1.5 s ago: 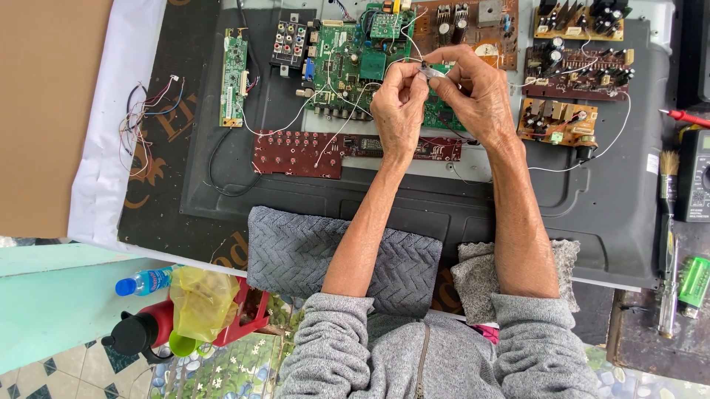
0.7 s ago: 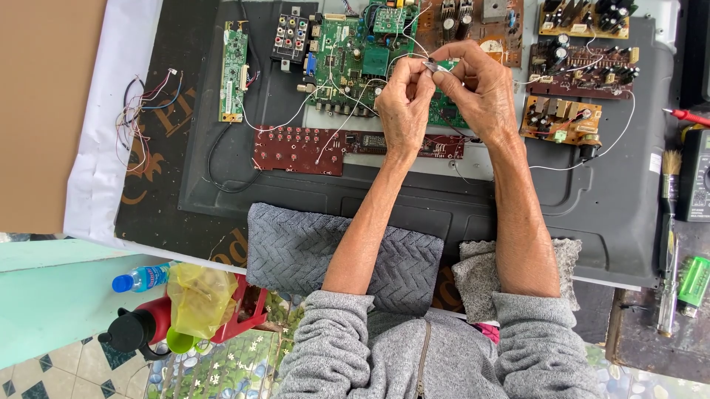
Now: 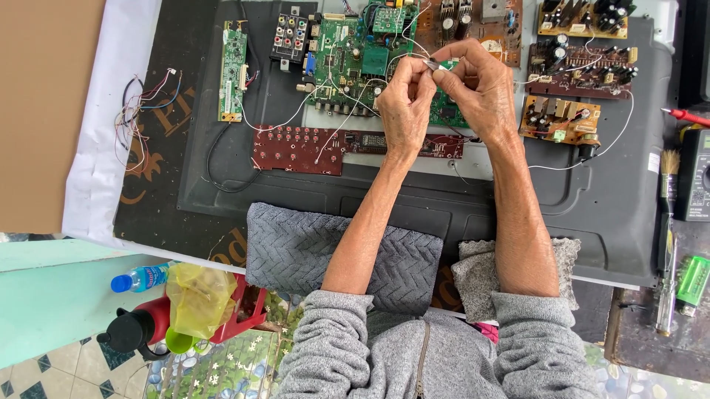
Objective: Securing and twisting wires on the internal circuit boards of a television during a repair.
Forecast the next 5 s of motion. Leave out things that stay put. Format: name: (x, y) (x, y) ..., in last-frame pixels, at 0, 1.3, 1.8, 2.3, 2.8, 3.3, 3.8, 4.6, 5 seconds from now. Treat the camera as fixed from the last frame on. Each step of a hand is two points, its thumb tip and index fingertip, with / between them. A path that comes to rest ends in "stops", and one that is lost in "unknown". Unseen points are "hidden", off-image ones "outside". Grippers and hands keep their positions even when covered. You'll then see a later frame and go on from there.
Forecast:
thin white wires with black splice: (428, 62) (437, 61) (433, 64) (428, 64) (427, 60) (441, 60) (450, 82) (438, 69) (430, 68)
small scrap of clear tape: (434, 65) (443, 62) (438, 67) (432, 68) (433, 62) (493, 19) (639, 101) outside hidden
right hand: (436, 69)/(437, 60) (449, 65)/(448, 64) (442, 73)/(435, 62) (433, 71)/(432, 64) (434, 66)/(433, 58) (497, 44)/(487, 24) (671, 122)/(655, 99) outside (684, 383)/(689, 381)

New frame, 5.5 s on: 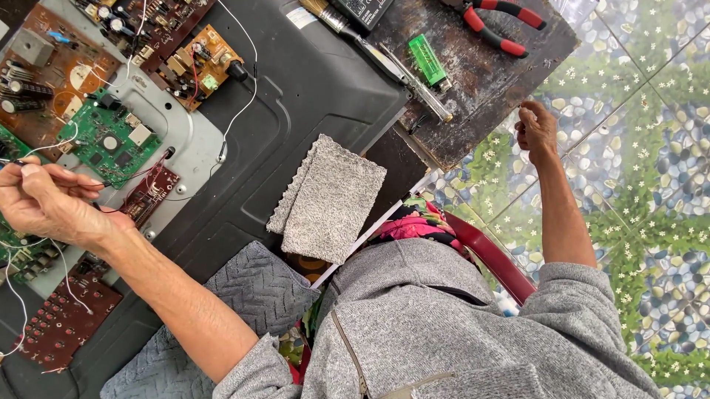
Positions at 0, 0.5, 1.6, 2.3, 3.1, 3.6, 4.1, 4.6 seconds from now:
thin white wires with black splice: (18, 162) (21, 164) (13, 172) (14, 163) outside (2, 173) (21, 164) (23, 167)
left hand: (30, 177)/(36, 166) (32, 180)/(41, 169) (34, 186)/(33, 171) (18, 180)/(29, 173) (24, 169)/(28, 173) (26, 175)/(33, 169) (52, 168)/(54, 170) (41, 173)/(39, 168)
right hand: (522, 109)/(519, 103) (523, 107)/(522, 106) (577, 101)/(566, 104) (438, 69)/(435, 73) (252, 53)/(243, 53) outside/(29, 163) outside/(16, 159) outside/(5, 155)

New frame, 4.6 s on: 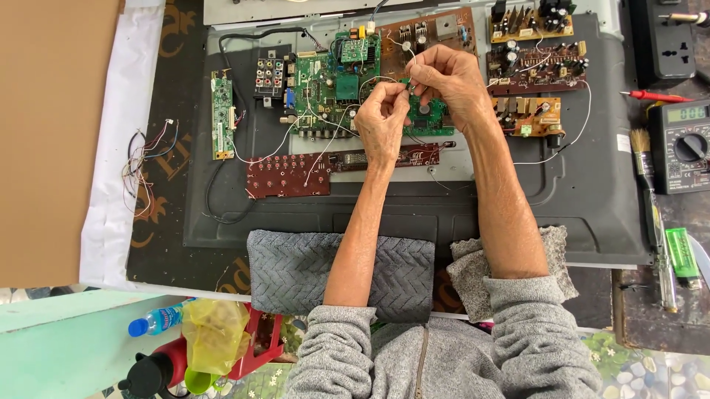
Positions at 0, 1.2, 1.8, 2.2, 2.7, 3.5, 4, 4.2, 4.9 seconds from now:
thin white wires with black splice: (406, 82) (404, 80) (396, 77) (396, 75) (392, 78) (387, 81) (387, 81) (387, 81) (391, 76)
left hand: (404, 91)/(407, 88) (401, 92)/(404, 95) (394, 83)/(394, 84) (393, 82)/(394, 79) (389, 83)/(391, 84) (386, 86)/(386, 87) (386, 86)/(386, 89) (386, 87)/(387, 90) (401, 89)/(401, 98)
right hand: (411, 66)/(411, 70) (403, 71)/(404, 78) (398, 81)/(402, 87) (400, 79)/(402, 83) (396, 78)/(404, 82) (393, 82)/(399, 84) (392, 82)/(397, 84) (393, 83)/(399, 86) (394, 75)/(395, 83)

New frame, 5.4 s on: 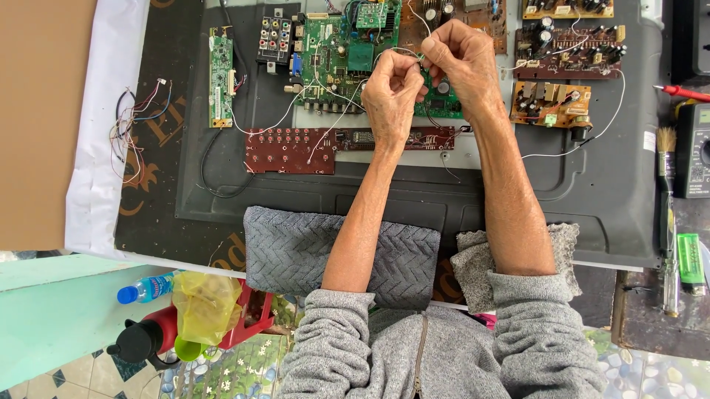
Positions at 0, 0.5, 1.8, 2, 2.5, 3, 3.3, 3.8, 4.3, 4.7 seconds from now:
left hand: (415, 69)/(417, 73) (415, 64)/(417, 65) (427, 67)/(425, 67) (424, 66)/(424, 60) (407, 58)/(409, 56) (404, 57)/(405, 49) (406, 59)/(406, 49) (405, 59)/(404, 50) (406, 60)/(405, 52) (406, 62)/(409, 54)
right hand: (423, 39)/(428, 54) (425, 39)/(427, 52) (430, 37)/(433, 51) (430, 37)/(431, 50) (412, 60)/(420, 60) (416, 55)/(418, 59) (417, 52)/(418, 57) stops

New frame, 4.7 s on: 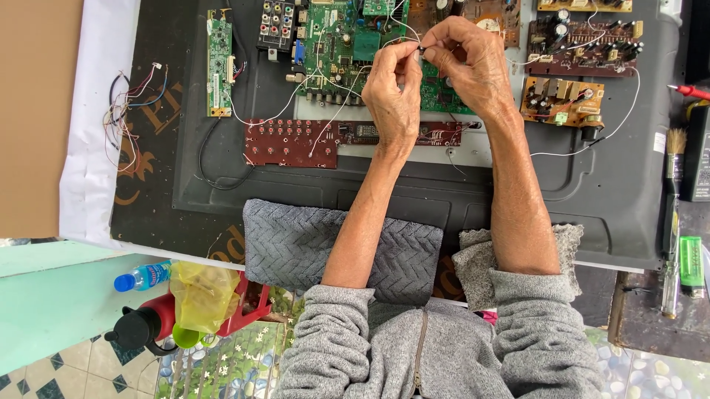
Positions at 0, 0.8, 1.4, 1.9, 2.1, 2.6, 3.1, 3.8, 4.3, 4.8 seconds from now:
left hand: (414, 54)/(417, 46) (409, 67)/(413, 67) (410, 52)/(415, 48) (411, 51)/(413, 47) (409, 50)/(413, 39) (411, 49)/(417, 39) (415, 49)/(419, 44) (407, 47)/(410, 39) (415, 50)/(417, 39) (416, 51)/(417, 42)

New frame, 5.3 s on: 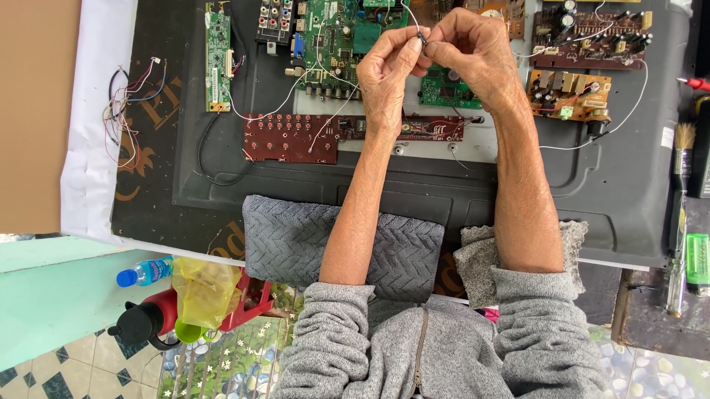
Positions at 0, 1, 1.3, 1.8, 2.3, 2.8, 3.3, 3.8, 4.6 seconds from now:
left hand: (416, 41)/(425, 31) (416, 44)/(418, 34) (414, 44)/(416, 38) (410, 47)/(415, 44) (412, 46)/(412, 37) (417, 45)/(417, 42) stops

